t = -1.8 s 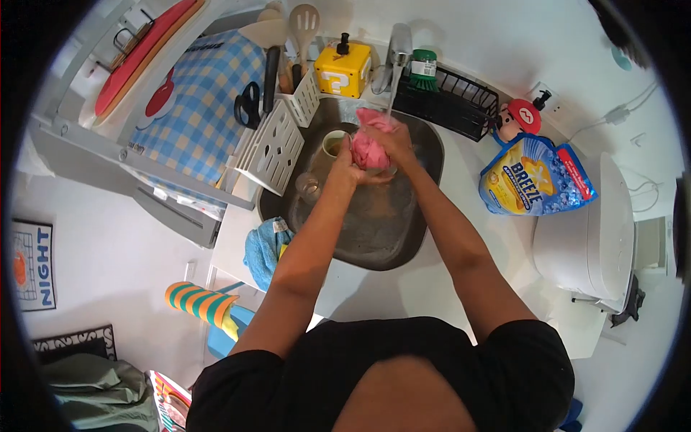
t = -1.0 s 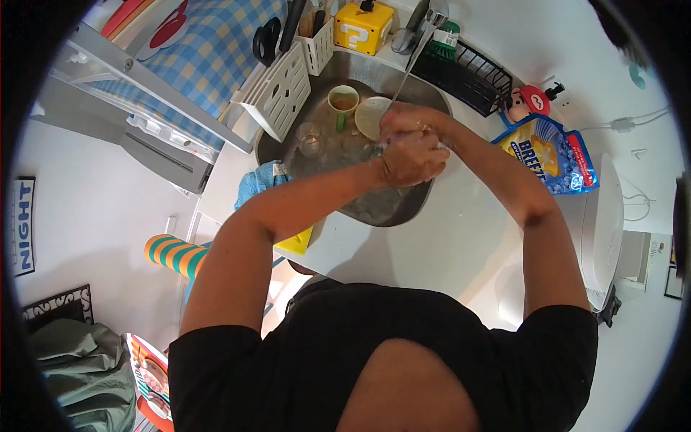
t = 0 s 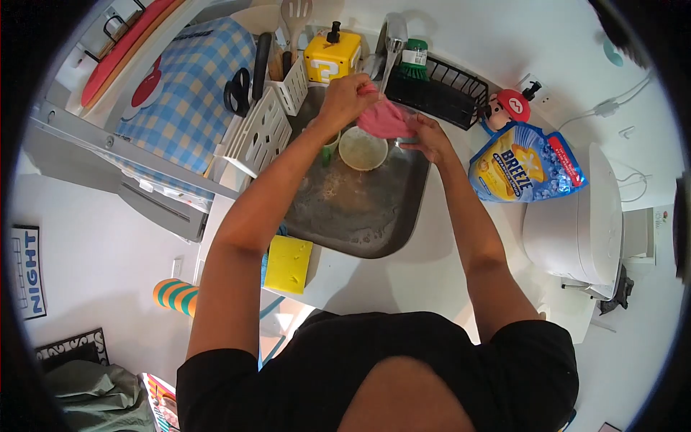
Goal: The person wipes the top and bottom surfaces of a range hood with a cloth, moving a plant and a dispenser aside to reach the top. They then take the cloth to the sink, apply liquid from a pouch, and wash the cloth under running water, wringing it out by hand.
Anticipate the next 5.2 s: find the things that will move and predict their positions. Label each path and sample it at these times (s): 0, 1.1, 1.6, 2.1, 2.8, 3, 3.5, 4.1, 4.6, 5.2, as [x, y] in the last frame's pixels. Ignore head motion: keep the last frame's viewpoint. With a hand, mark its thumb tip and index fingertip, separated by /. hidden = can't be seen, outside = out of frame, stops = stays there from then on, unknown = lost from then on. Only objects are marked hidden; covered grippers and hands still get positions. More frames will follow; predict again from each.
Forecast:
pink cloth: [384, 118] [364, 170] [367, 134] [368, 176] [395, 143] [373, 143] [380, 145] [403, 166] [383, 152] [357, 121]
left hand: [382, 101]/[369, 97] [367, 114]/[375, 118] [337, 103]/[352, 107] [366, 115]/[373, 122] [360, 117]/[372, 120] [365, 117]/[373, 121] [389, 85]/[393, 103] [383, 120]/[388, 125] [384, 107]/[394, 113] [341, 106]/[351, 108]
right hand: [406, 114]/[399, 115] [371, 106]/[372, 113] [383, 105]/[372, 105] [362, 107]/[365, 117] [351, 121]/[355, 122] [374, 112]/[376, 121] [389, 111]/[391, 114] [377, 115]/[382, 110] [385, 114]/[384, 116] [367, 112]/[358, 98]

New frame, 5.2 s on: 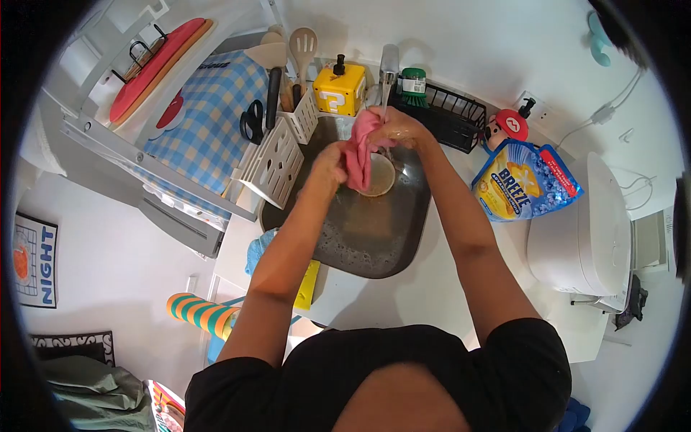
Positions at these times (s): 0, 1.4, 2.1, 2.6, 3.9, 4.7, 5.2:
pink cloth: [361, 149] [360, 174] [378, 162] [388, 155] [386, 198] [371, 155] [376, 149]
left hand: [347, 135]/[356, 137] [397, 188]/[396, 192] [404, 196]/[401, 193] [385, 152]/[386, 150] [372, 134]/[380, 139] [356, 147]/[364, 150] [364, 138]/[382, 132]
right hand: [369, 141]/[361, 127] [373, 184]/[359, 178] [367, 176]/[371, 173] [384, 142]/[380, 149] [374, 127]/[380, 137] [367, 129]/[367, 126] [369, 140]/[372, 134]

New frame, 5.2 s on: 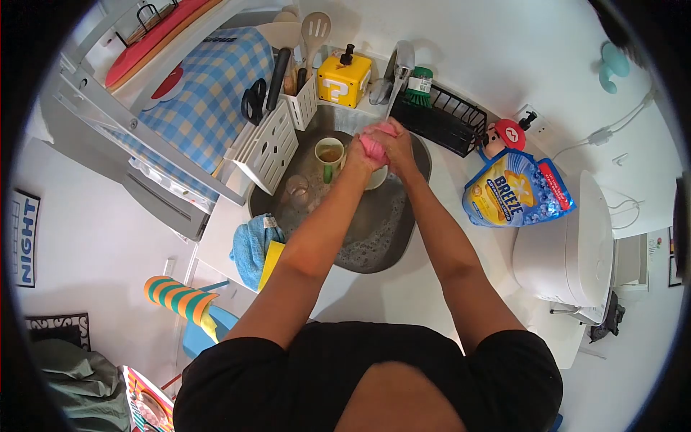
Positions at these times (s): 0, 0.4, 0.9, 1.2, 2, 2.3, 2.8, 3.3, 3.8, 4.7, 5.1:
pink cloth: [375, 143] [372, 153] [362, 154] [376, 169] [369, 147] [384, 167] [378, 139] [375, 176] [381, 162] [373, 167] [372, 145]
left hand: [363, 130]/[382, 126] [364, 134]/[376, 131] [402, 175]/[401, 174] [406, 207]/[402, 204] [406, 170]/[407, 160] [379, 136]/[379, 130] [368, 142]/[369, 127] [376, 127]/[385, 127] [376, 158]/[386, 151] [368, 137]/[378, 140] [356, 142]/[366, 144]
right hand: [371, 132]/[374, 127] [372, 134]/[374, 130] [361, 145]/[360, 152] [347, 162]/[359, 166] [362, 135]/[362, 139] [379, 120]/[374, 120] [398, 124]/[400, 119] [374, 124]/[377, 134] [376, 109]/[384, 125] [374, 124]/[379, 133] [366, 106]/[367, 106]

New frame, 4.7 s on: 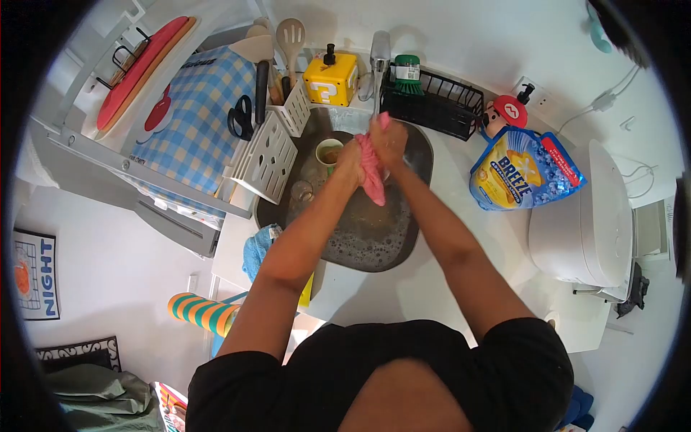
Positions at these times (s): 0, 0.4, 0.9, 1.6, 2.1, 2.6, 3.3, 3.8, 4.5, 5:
pink cloth: [371, 164] [365, 142] [378, 139] [381, 139] [373, 156] [376, 154] [380, 142] [377, 142] [371, 134] [367, 137]
left hand: [363, 135]/[374, 136] [351, 141]/[362, 142] [359, 127]/[373, 123] [366, 126]/[371, 119] [412, 185]/[409, 185] [404, 183]/[403, 176] [352, 127]/[360, 124] [381, 147]/[374, 132] [374, 146]/[357, 124] [363, 123]/[381, 125]
right hand: [365, 121]/[372, 129] [350, 105]/[352, 105] [382, 114]/[372, 118] [391, 116]/[384, 119] [363, 153]/[357, 155] [360, 146]/[360, 152] [380, 126]/[381, 128] [367, 96]/[364, 91] [381, 109]/[369, 111] [356, 141]/[366, 130]

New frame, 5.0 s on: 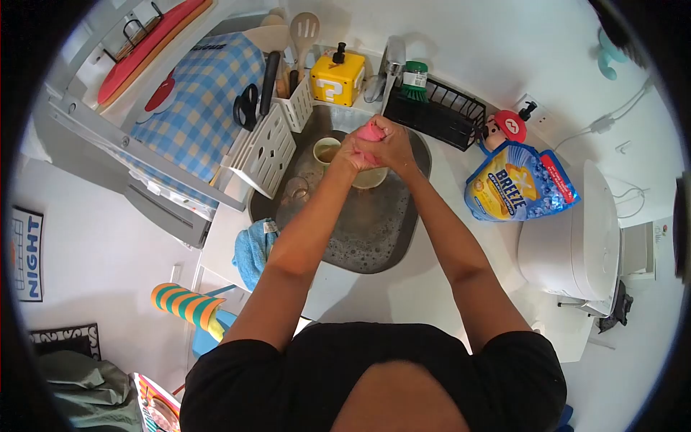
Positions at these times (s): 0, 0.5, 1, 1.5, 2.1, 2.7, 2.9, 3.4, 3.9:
pink cloth: [369, 138] [371, 141] [396, 161] [372, 166] [362, 151] [380, 153] [369, 149] [378, 174] [366, 233]
left hand: [366, 125]/[384, 128] [363, 127]/[378, 122] [382, 152]/[389, 149] [399, 201]/[398, 198] [393, 176]/[391, 174] [371, 130]/[377, 131] [356, 129]/[365, 129] [381, 181]/[385, 181] [405, 246]/[401, 245]
right hand: [360, 142]/[371, 132] [371, 119]/[374, 120] [380, 138]/[372, 142] [350, 162]/[354, 168] [356, 128]/[353, 129] [370, 102]/[381, 113] [363, 112]/[366, 123] [370, 154]/[365, 153] [348, 238]/[349, 242]

